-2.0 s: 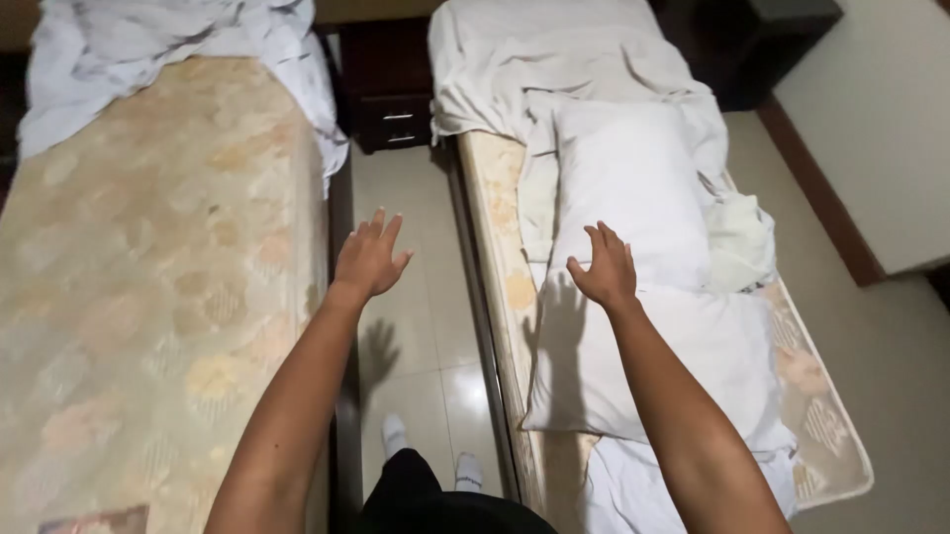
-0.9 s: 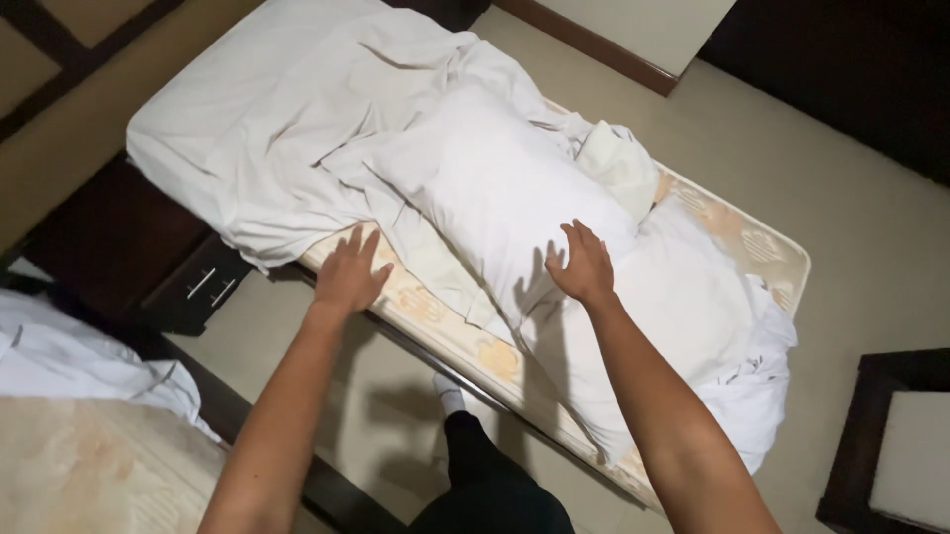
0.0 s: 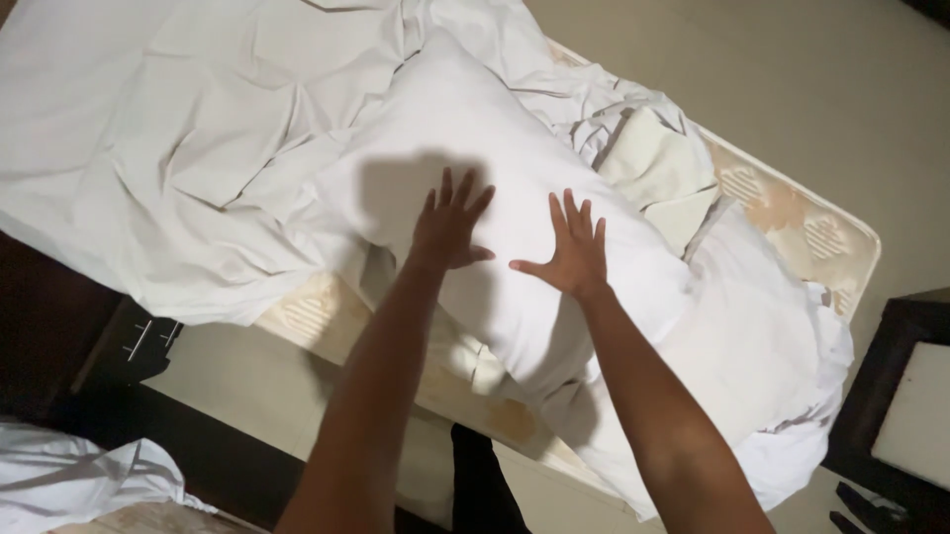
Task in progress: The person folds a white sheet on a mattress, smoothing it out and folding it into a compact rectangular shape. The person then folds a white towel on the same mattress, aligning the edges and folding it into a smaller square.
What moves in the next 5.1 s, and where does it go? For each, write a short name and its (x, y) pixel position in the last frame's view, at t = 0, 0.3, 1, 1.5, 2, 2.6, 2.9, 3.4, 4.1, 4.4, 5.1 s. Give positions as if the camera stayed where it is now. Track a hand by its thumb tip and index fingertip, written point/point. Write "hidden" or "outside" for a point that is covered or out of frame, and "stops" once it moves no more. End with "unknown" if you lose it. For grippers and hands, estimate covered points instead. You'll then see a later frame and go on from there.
large white pillow: (490, 215) (490, 215) (499, 218) (436, 249) (126, 440) outside outside outside (17, 475) stops
left hand: (489, 259)/(491, 186) (502, 255)/(500, 181) (494, 223)/(491, 211) (349, 259)/(347, 252) outside outside outside outside outside outside outside
right hand: (511, 270)/(556, 196) (508, 261)/(545, 202) (522, 256)/(522, 211) (408, 275)/(384, 231) (94, 455)/outside outside outside outside outside outside outside

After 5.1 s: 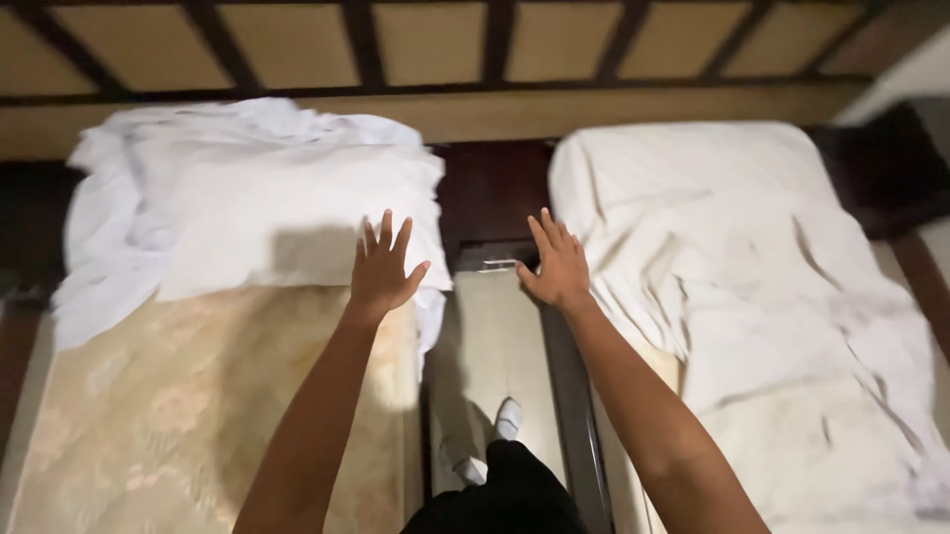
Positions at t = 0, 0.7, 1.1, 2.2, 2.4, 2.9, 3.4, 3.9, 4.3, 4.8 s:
white pillow: outside outside outside outside outside outside outside outside outside (563, 402)
left hand: (426, 266)/(407, 219) (696, 380)/(709, 333) outside/(870, 503) outside outside outside outside outside outside/(921, 532) (580, 384)/(588, 367)
right hand: (519, 267)/(533, 216) (751, 440)/(797, 412) outside outside outside outside outside outside outside/(909, 526) (596, 395)/(594, 372)

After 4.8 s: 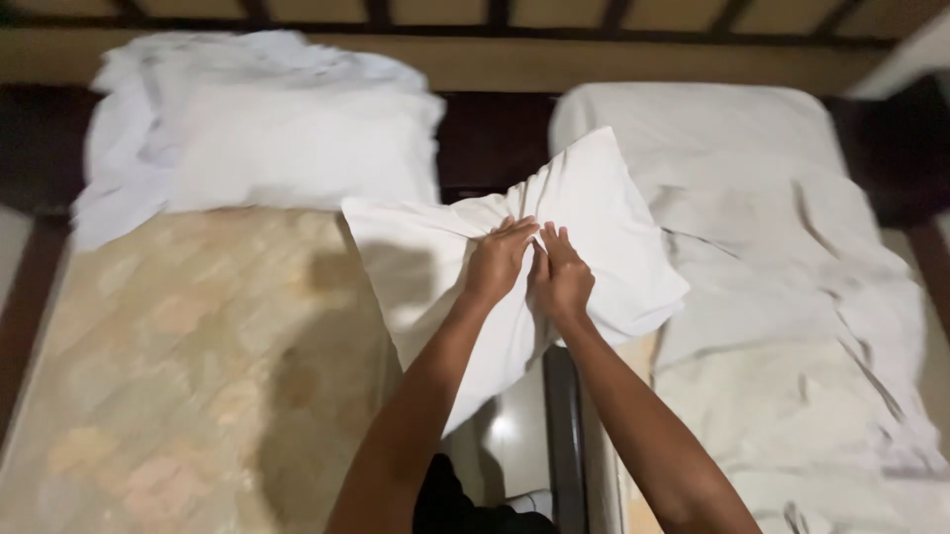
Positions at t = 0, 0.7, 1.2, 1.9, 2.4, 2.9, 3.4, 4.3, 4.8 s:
white pillow: (512, 260) (271, 316) (275, 314) (317, 313) (308, 285) (324, 226) stops
left hand: (528, 239)/(537, 225) (246, 314)/(230, 301) (251, 330)/(230, 311) (252, 320)/(254, 312) (215, 259)/(212, 253) (265, 225)/(225, 195) (320, 225)/(287, 190) (585, 295)/(594, 247) (694, 424)/(711, 378)
right hand: (541, 249)/(542, 227) (303, 298)/(303, 276) (309, 293)/(288, 261) (312, 283)/(298, 270) (297, 238)/(286, 228) (325, 222)/(310, 183) (402, 228)/(400, 187) (695, 382)/(742, 353) outside

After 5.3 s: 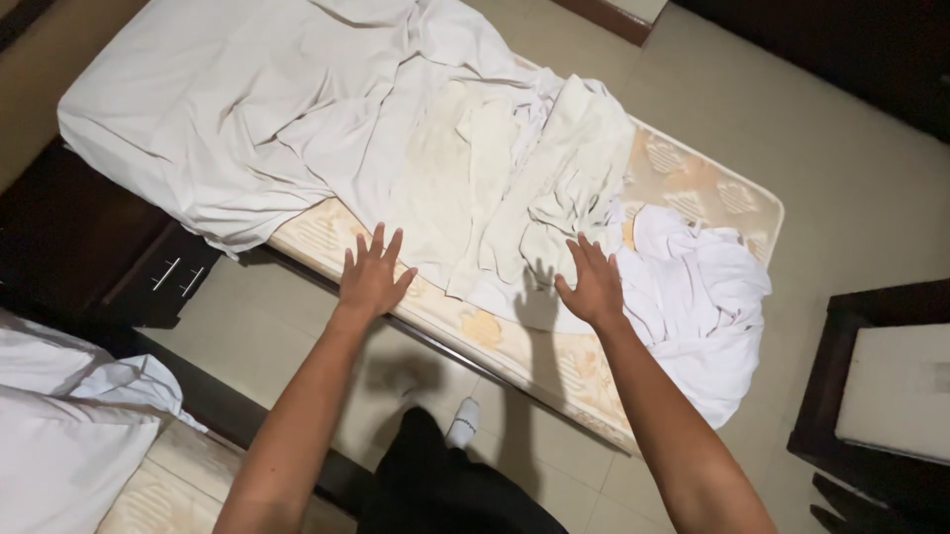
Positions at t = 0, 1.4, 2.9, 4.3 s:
off-white towel: (453, 178) (469, 199) (388, 285) outside
left hand: (415, 273)/(397, 230) (454, 207)/(458, 170) (376, 305)/(371, 283) outside
right hand: (558, 278)/(571, 240) (457, 209)/(464, 173) (409, 291)/(373, 269) outside

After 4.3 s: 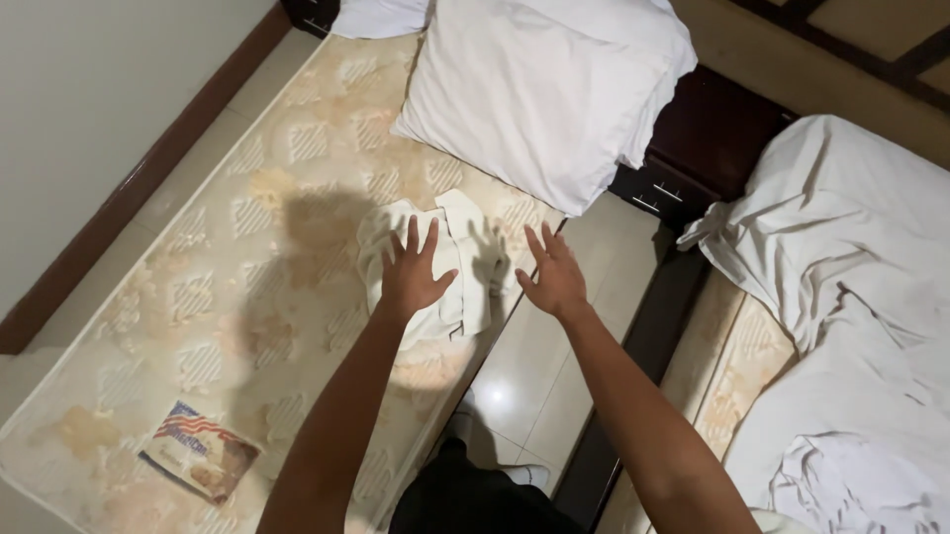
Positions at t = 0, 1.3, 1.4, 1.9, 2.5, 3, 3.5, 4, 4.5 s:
off-white towel: outside outside outside outside outside outside outside outside (801, 524)
left hand: (455, 275)/(434, 220) outside outside outside outside outside outside outside outside
right hand: (517, 273)/(527, 225) outside outside outside outside outside outside outside outside

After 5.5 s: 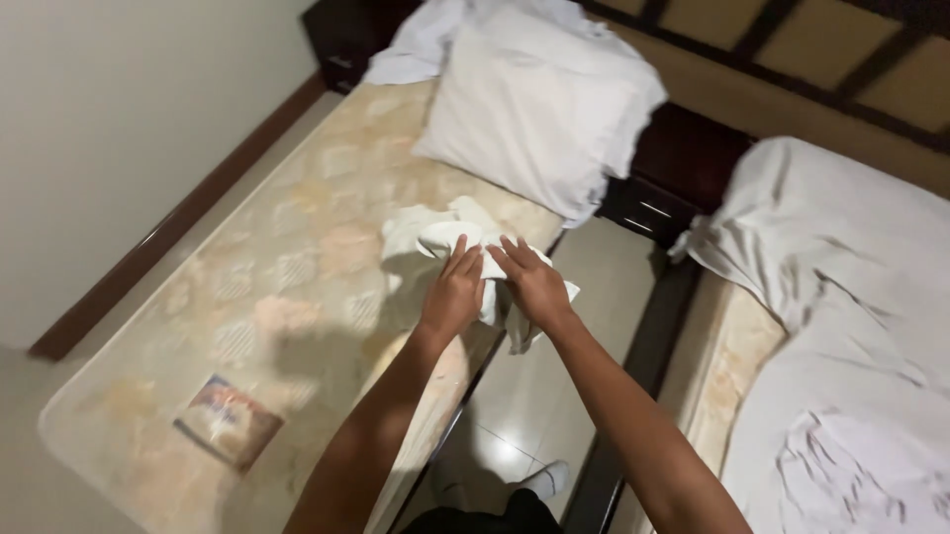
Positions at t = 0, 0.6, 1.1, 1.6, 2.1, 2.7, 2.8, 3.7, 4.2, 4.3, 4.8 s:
off-white towel: (423, 237) (423, 237) (423, 237) (423, 237) (423, 237) (436, 243) (436, 247) (443, 226) (460, 170) stops
off-white towel: (497, 274) (394, 313) (409, 341) stops
left hand: (481, 280)/(481, 255) (348, 316)/(321, 283) (342, 355)/(314, 325) (356, 357)/(334, 327) (405, 300)/(389, 270) (438, 271)/(434, 226) (437, 271)/(434, 227) (435, 221)/(438, 203) (444, 177)/(432, 136) (433, 192)/(419, 153) (401, 310)/(385, 285)
right hand: (509, 283)/(489, 246) (396, 293)/(371, 258) (446, 311)/(433, 276) (459, 320)/(451, 287) (476, 280)/(474, 251) (456, 268)/(444, 233) (454, 271)/(442, 237) (465, 221)/(449, 199) (468, 170)/(461, 129) (465, 180)/(458, 140) (434, 284)/(422, 257)

